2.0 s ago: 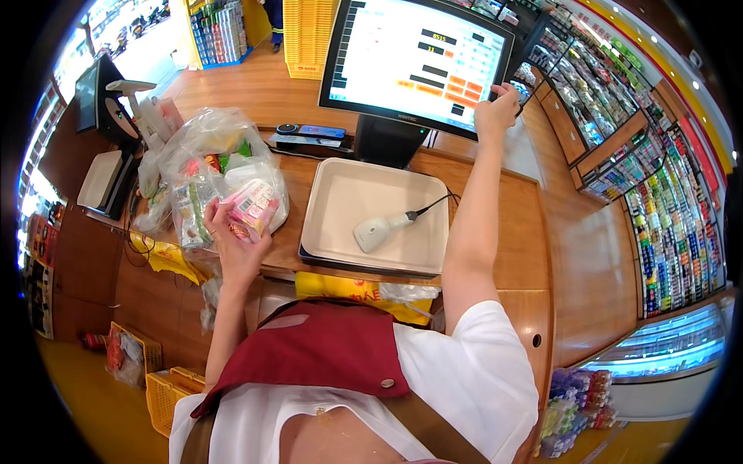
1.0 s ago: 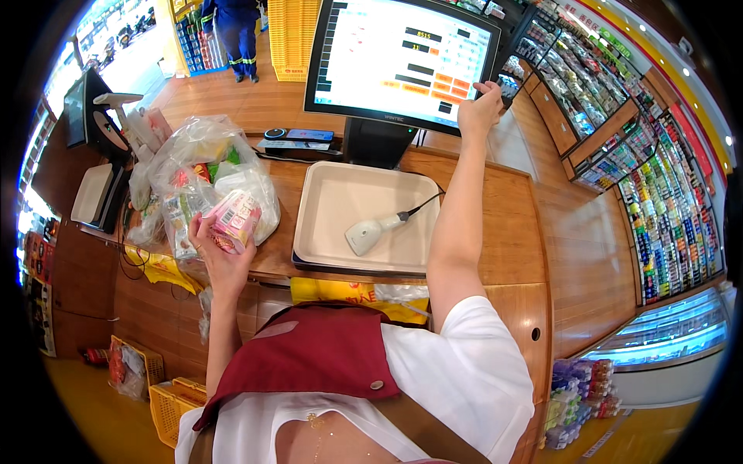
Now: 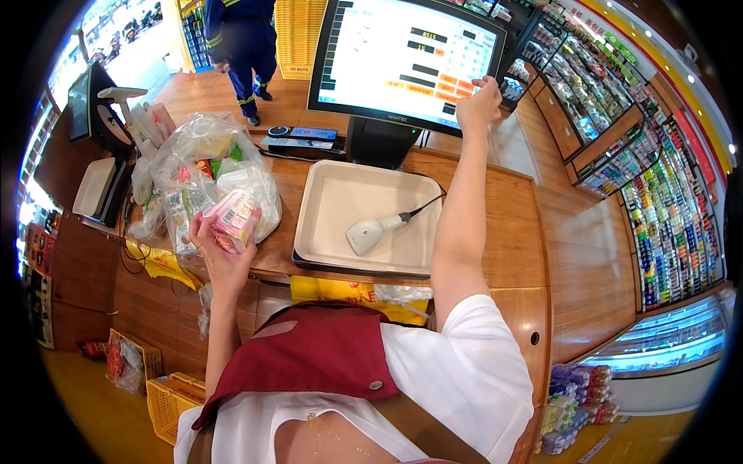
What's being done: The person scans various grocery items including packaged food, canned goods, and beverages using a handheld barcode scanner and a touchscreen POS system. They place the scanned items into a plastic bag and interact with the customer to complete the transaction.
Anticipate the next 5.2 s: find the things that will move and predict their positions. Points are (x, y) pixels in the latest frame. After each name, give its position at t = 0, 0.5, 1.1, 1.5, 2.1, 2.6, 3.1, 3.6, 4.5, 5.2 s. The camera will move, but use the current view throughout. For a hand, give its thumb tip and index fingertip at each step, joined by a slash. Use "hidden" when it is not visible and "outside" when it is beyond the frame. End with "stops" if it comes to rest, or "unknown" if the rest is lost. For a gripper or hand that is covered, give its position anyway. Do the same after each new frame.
right hand: (468, 100)/(482, 80) (472, 100)/(487, 80) (469, 91)/(488, 72) (467, 83)/(483, 62) (461, 121)/(475, 99) (461, 95)/(473, 75) (455, 57)/(465, 33) (468, 62)/(480, 39) (443, 50)/(449, 28) (455, 90)/(464, 66)

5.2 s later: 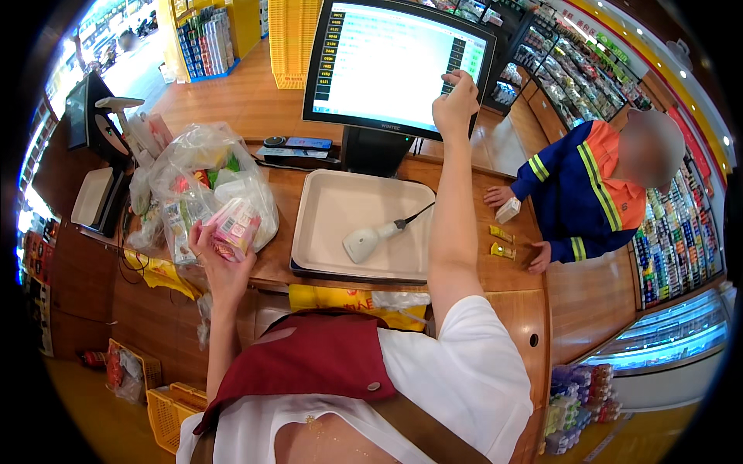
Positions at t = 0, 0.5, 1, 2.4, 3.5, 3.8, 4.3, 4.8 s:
pink snack cup: (233, 229) (230, 234) (231, 235) (266, 219) (269, 224) (260, 224) (253, 223) (248, 226)
white handheld barcode scanner: (367, 240) (367, 240) (367, 240) (365, 236) (382, 238) (377, 242) stops
left hand: (245, 247)/(210, 223) (241, 253)/(206, 230) (242, 254)/(207, 231) (268, 244)/(230, 219) (281, 245)/(254, 219) (272, 245)/(243, 218) (265, 243)/(233, 215) (258, 243)/(225, 218)
right hand: (447, 97)/(454, 73) (425, 98)/(429, 74) (436, 109)/(445, 81) (377, 244)/(367, 229) (397, 240)/(385, 229) (393, 206)/(384, 188) (436, 98)/(443, 74) (448, 95)/(459, 76)

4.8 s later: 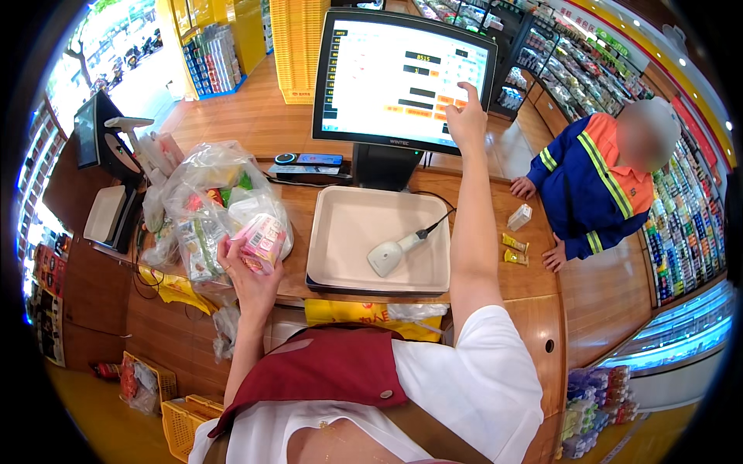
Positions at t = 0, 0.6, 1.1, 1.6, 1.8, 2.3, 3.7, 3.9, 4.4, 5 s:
pink snack cup: (262, 242) (261, 243) (266, 242) (259, 248) (259, 247) (318, 254) (223, 192) stops
clear plastic bag of groceries: (221, 208) (221, 208) (221, 208) (221, 208) (221, 208) (221, 208) (228, 226) (222, 219) stops
left hand: (273, 260)/(240, 236) (273, 262)/(239, 238) (278, 261)/(246, 235) (271, 267)/(238, 244) (271, 266)/(237, 243) (323, 282)/(289, 237) (184, 257)/(176, 247) (170, 259)/(164, 250) (177, 258)/(158, 256) (212, 260)/(183, 257)
right hand: (454, 107)/(462, 86) (463, 118)/(472, 99) (406, 144)/(405, 118) (400, 140)/(401, 111) (397, 139)/(399, 111) (313, 272)/(316, 226) (276, 216)/(275, 206) (348, 237)/(341, 231) (521, 259)/(525, 249) (419, 252)/(400, 228)

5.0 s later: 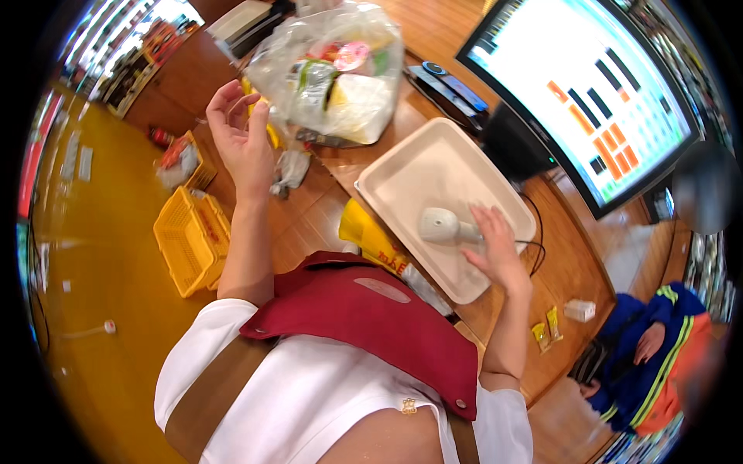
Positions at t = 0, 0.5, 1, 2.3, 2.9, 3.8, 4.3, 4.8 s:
green can in clear plastic wrap: hidden hidden hidden (269, 188) (277, 194) (197, 135) (211, 90) (274, 87)
left hand: (255, 105)/(231, 87) (216, 121)/(194, 111) (152, 158)/(146, 152) (276, 195)/(267, 196) (286, 200)/(279, 198) (187, 157)/(196, 135) (209, 76)/(216, 67) (261, 46)/(284, 50)
right hand: (470, 248)/(475, 211) (458, 243)/(456, 214) (494, 228)/(504, 196) (288, 202)/(288, 197) (301, 213)/(304, 211) (219, 131)/(220, 136) (233, 97)/(234, 89) (268, 117)/(313, 91)

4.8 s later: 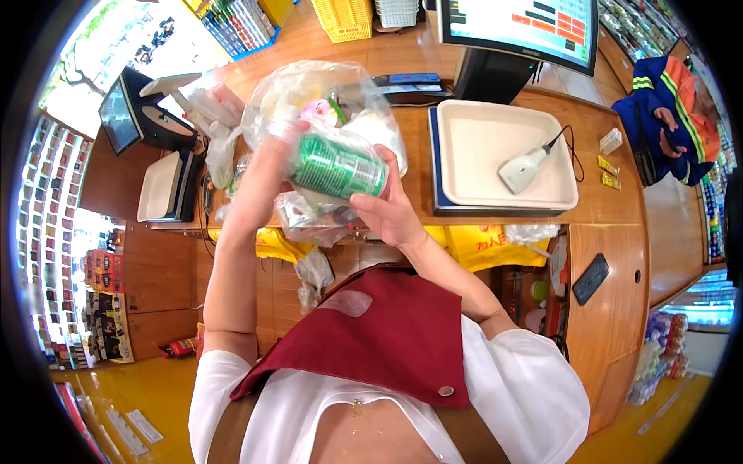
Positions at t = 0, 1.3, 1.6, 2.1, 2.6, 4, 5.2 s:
white handheld barcode scanner: (522, 169) (522, 169) (522, 169) (522, 169) (530, 141) (538, 117) (516, 147)
green can in clear plastic wrap: (338, 166) (438, 89) (424, 65) (414, 61) (438, 78) (464, 147) (464, 155)
left hand: (287, 134)/(303, 130) (432, 39)/(407, 37) (412, 18)/(388, 24) (405, 16)/(379, 21) (443, 32)/(413, 39) (473, 110)/(452, 106) (474, 140)/(453, 124)
right hand: (355, 200)/(367, 147) (456, 78)/(451, 73) (529, 16)/outside (556, 63)/(551, 40) (543, 159)/(526, 129) (543, 133)/(540, 112) (476, 158)/(476, 161)

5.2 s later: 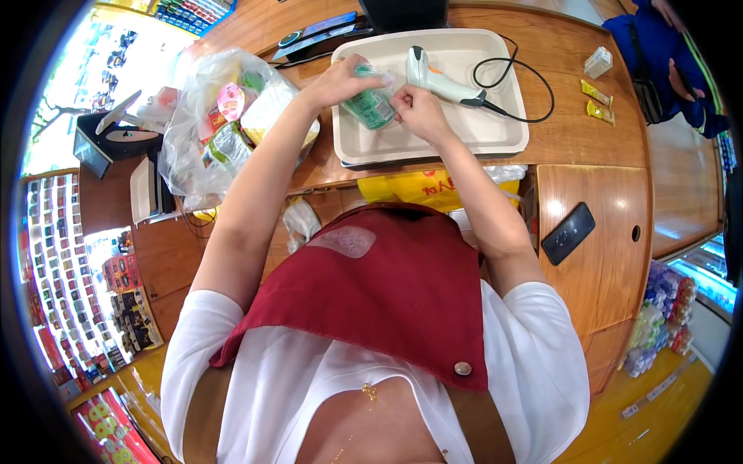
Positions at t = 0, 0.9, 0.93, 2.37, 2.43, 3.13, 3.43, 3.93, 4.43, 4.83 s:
white handheld barcode scanner: (438, 80) (438, 80) (438, 80) (424, 78) (426, 79) (432, 99) stops
left hand: (379, 82)/(363, 67) (372, 83)/(358, 63) (372, 82)/(358, 62) (378, 89)/(369, 65) (378, 91)/(371, 69) (382, 116)/(381, 94) stops
right hand: (391, 101)/(395, 103) (390, 107)/(390, 103) (389, 109)/(387, 104) (444, 91)/(433, 67) (449, 93)/(437, 62) outside outside outside outside outside

